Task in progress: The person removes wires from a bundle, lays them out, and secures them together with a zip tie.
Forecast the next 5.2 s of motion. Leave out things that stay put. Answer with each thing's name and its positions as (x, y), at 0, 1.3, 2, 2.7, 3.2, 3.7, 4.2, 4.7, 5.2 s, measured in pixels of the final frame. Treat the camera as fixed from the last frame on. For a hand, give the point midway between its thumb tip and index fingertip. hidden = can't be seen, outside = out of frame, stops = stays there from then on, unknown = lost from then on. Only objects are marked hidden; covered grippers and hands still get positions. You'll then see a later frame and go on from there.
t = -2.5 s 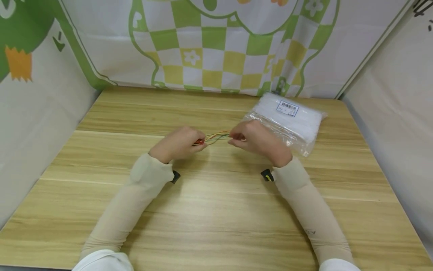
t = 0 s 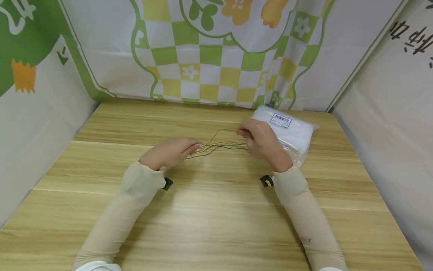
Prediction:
brown wire: (218, 132) (214, 136) (214, 138) (213, 144) hidden hidden hidden hidden hidden
left hand: (189, 151) (165, 143) (165, 147) (169, 152) (164, 148) (170, 147) (180, 149) (193, 157) (202, 163)
right hand: (232, 132) (253, 136) (250, 138) (242, 145) (244, 143) (242, 142) (232, 146) (221, 152) (210, 160)

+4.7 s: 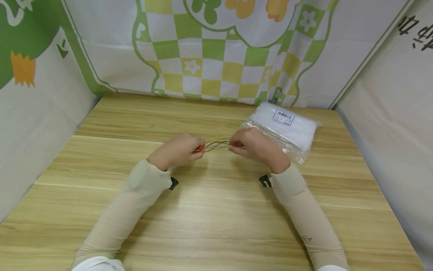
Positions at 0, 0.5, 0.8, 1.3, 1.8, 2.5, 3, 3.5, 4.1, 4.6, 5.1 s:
red-orange wire: hidden hidden (215, 155) (216, 152) (216, 148) (224, 136) (212, 131) (216, 133) (217, 134) (217, 133) (216, 139)
left hand: (194, 153) (203, 159) (208, 161) (206, 158) (202, 152) (196, 145) (176, 128) (169, 137) (169, 137) (163, 136) (167, 137)
right hand: (223, 149) (212, 156) (211, 157) (212, 155) (218, 148) (238, 134) (241, 135) (248, 132) (250, 133) (256, 133) (245, 138)

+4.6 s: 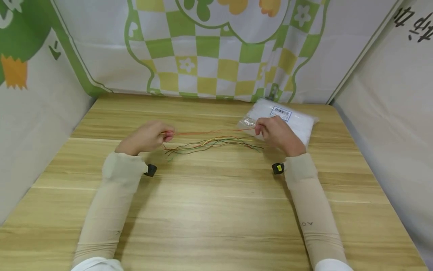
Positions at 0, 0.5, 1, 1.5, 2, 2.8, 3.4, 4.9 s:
orange wire: hidden hidden hidden hidden hidden (217, 145) (215, 139) (204, 132)
left hand: (159, 136) (164, 136) (178, 141) (188, 144) (196, 149) (202, 152) (202, 148) (184, 125)
right hand: (253, 130) (242, 135) (235, 135) (224, 139) (211, 148) (215, 146) (215, 139) (218, 144)

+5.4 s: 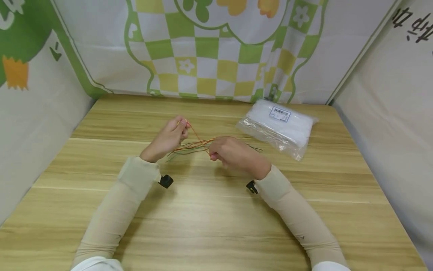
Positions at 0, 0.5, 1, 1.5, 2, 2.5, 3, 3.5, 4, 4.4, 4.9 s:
orange wire: (198, 138) (200, 138) (214, 115) (210, 125) (213, 133) (214, 135) (212, 128) (213, 129) (214, 128) (215, 138) (213, 138)
yellow wire: hidden hidden (157, 116) (179, 126) (181, 132) (180, 137) (177, 125) (180, 130) (179, 129) (181, 143) (177, 140)
left hand: (183, 124) (179, 126) (164, 121) (184, 132) (180, 138) (173, 140) (171, 134) (176, 137) (179, 135) (173, 145) (172, 145)
right hand: (210, 155) (212, 152) (234, 134) (226, 141) (238, 132) (241, 131) (239, 130) (239, 128) (241, 128) (244, 130) (239, 137)

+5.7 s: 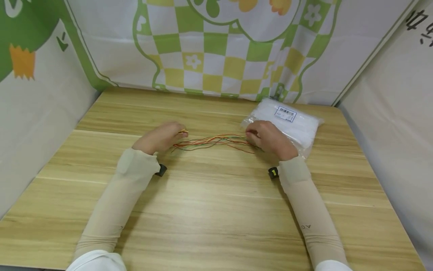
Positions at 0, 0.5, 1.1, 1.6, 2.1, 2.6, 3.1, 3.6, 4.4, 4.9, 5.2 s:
yellow wire: (184, 132) (197, 138) (212, 147) (212, 153) (218, 145) (216, 146) (221, 131) (215, 130) stops
left hand: (179, 139) (192, 144) (211, 151) (212, 155) (210, 149) (208, 148) (185, 138) (172, 135) (169, 131) (170, 134) (174, 138)
right hand: (239, 135) (226, 138) (209, 151) (206, 154) (217, 146) (216, 145) (248, 127) (248, 131) (248, 132) (246, 131) (243, 132)

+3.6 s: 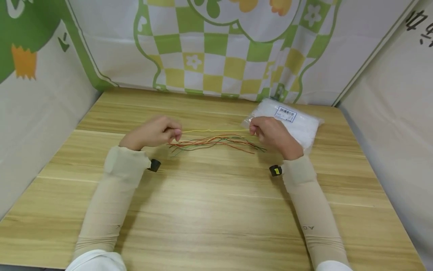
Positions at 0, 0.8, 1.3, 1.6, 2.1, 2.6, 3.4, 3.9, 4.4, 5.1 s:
bundle of colored wires: (217, 140) (217, 140) (217, 140) (217, 140) (217, 140) (217, 140) (219, 140) (218, 141) (213, 143) (206, 145)
yellow wire: (215, 130) (214, 130) (215, 130) (214, 131) (215, 139) (215, 140) (220, 144) (222, 145) (217, 143) (209, 144)
left hand: (173, 135) (169, 131) (171, 134) (174, 138) (176, 141) (177, 141) (190, 140) (209, 144) (203, 146) (190, 150)
right hand: (248, 131) (248, 132) (246, 131) (243, 132) (241, 137) (240, 139) (244, 133) (249, 128) (257, 124) (261, 120)

